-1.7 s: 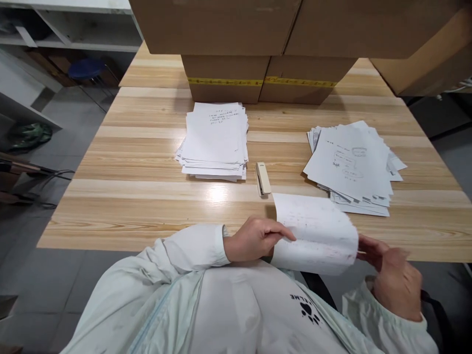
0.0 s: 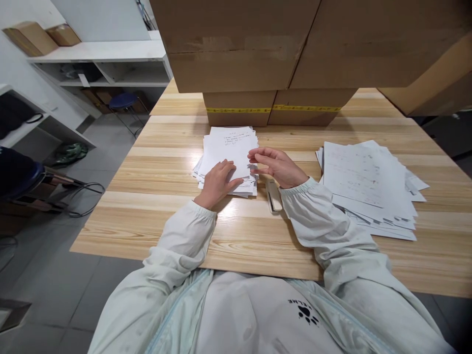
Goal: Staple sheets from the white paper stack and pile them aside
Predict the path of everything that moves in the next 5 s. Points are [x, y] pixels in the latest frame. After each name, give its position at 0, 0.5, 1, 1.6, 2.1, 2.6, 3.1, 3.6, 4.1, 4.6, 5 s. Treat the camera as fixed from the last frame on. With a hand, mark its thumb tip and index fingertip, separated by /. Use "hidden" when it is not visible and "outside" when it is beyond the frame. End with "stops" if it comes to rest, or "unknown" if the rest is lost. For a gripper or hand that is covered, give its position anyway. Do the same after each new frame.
white sheets with black handwriting and red heading: [229, 151] [227, 150] [229, 150] [229, 149] [229, 150] [229, 150] [232, 153] [261, 143] [248, 180] [257, 159] [249, 174]
left hand: [242, 179]/[236, 170] [226, 171]/[231, 165] [219, 168]/[229, 158] [237, 179]/[236, 166] [238, 179]/[237, 166] [240, 179]/[237, 167] [238, 180]/[242, 183] [196, 166]/[202, 154] [222, 167]/[237, 166] [223, 168]/[232, 165] [219, 165]/[233, 163]
right hand: [252, 155]/[250, 155] [254, 153]/[251, 152] [250, 182]/[245, 173] [250, 180]/[243, 170] [248, 182]/[243, 170] [246, 172]/[245, 172] [259, 141]/[249, 160] [275, 152]/[274, 145] [259, 174]/[256, 173] [281, 142]/[278, 161] [260, 156]/[273, 170]

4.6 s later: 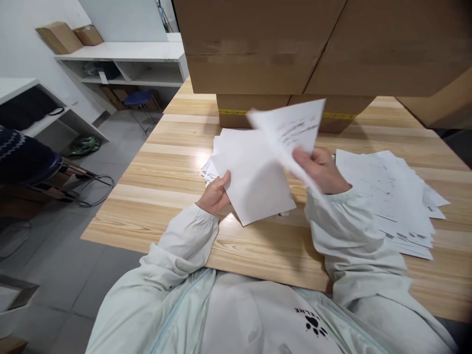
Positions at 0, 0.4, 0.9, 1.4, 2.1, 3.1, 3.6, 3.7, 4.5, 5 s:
white sheets with black handwriting and red heading: [269, 162] [259, 176] [256, 183] [253, 194] [247, 216] [271, 200] [270, 204] [270, 210] [313, 254] [314, 256]
left hand: [233, 169]/[242, 167] [229, 166]/[243, 165] [227, 165]/[240, 161] [224, 164]/[237, 158] [227, 165]/[234, 168] [245, 188]/[246, 180] [251, 192]/[257, 183] [253, 197]/[258, 192] [287, 242]/[289, 255] [281, 238]/[288, 250]
right hand: [295, 146]/[290, 165] [272, 160]/[284, 174] [263, 168]/[278, 180] [263, 189]/[259, 191] [260, 205]/[252, 198] [276, 205]/[274, 198] [296, 195]/[290, 192] [300, 198]/[293, 208] [334, 237]/[332, 249] [326, 188]/[323, 195]

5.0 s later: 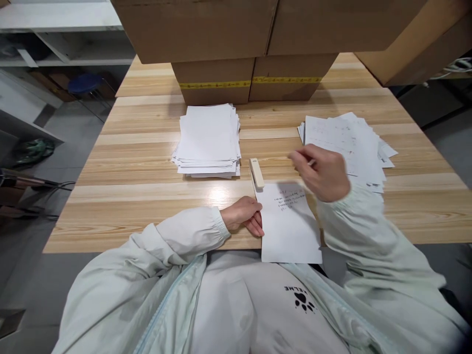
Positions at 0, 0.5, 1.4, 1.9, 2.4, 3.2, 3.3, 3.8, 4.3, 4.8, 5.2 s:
white sheets with black handwriting and red heading: [289, 220] [285, 231] [280, 203] [307, 175] [336, 144] stops
left hand: [259, 210]/[265, 219] [259, 211]/[262, 218] [245, 207]/[240, 222] [215, 155]/[217, 156] [219, 161]/[216, 151] [218, 157]/[217, 155] [220, 158]/[218, 156] [223, 159]/[218, 156] [212, 152]/[214, 153] [201, 150]/[203, 138] [207, 155]/[214, 145]
right hand: [293, 154]/[292, 162] [241, 151]/[238, 152] [323, 199]/[313, 182] unknown

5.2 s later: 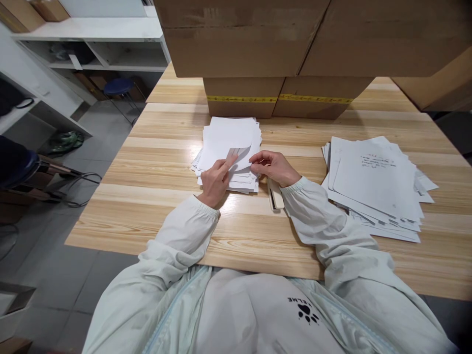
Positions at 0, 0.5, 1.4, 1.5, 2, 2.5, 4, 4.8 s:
blank white sheets: [228, 144] [229, 144] [229, 143] [229, 144] [229, 144] [230, 144] [261, 189] hidden
left hand: [227, 167]/[235, 157] [238, 169]/[239, 163] [239, 171]/[240, 164] [240, 172]/[240, 164] [240, 172]/[240, 164] [240, 171]/[240, 165] [273, 228]/[276, 230] [229, 194]/[240, 173]
right hand: [250, 169]/[251, 163] [248, 166]/[249, 165] [248, 166]/[249, 166] [247, 166]/[250, 166] [247, 167]/[249, 166] [250, 159]/[250, 164] [299, 212]/[281, 171] unknown

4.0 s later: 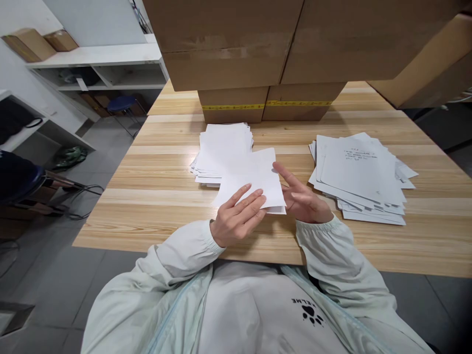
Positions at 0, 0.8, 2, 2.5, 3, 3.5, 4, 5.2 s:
blank white sheets: [251, 180] hidden [262, 201] [278, 189] [280, 204] [264, 195] [260, 179] [279, 237]
left hand: [263, 213]/[267, 214] [220, 180]/[229, 162] [228, 184]/[248, 184] [232, 183]/[246, 183] [235, 184]/[243, 180] [232, 179]/[251, 183] [228, 185]/[242, 184] [257, 223]/[241, 200]

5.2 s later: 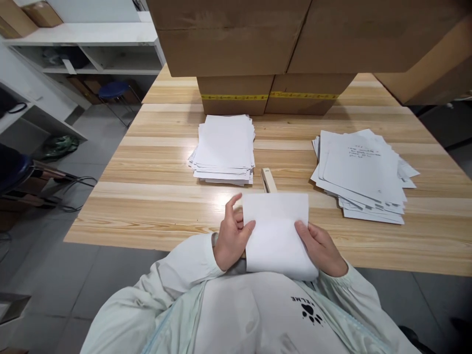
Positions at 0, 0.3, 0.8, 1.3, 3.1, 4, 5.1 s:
blank white sheets: [278, 234] [297, 246] [308, 235] [302, 245] [353, 162] stops
left hand: [257, 221]/[241, 197] [267, 233]/[268, 226] [276, 221]/[281, 219] [273, 221]/[277, 216] [237, 170]/[236, 158] [234, 166]/[233, 156] [234, 163]/[235, 160]
right hand: [296, 222]/[302, 242] [313, 232]/[323, 253] [335, 200]/[337, 206] [258, 157]/[252, 157] unknown

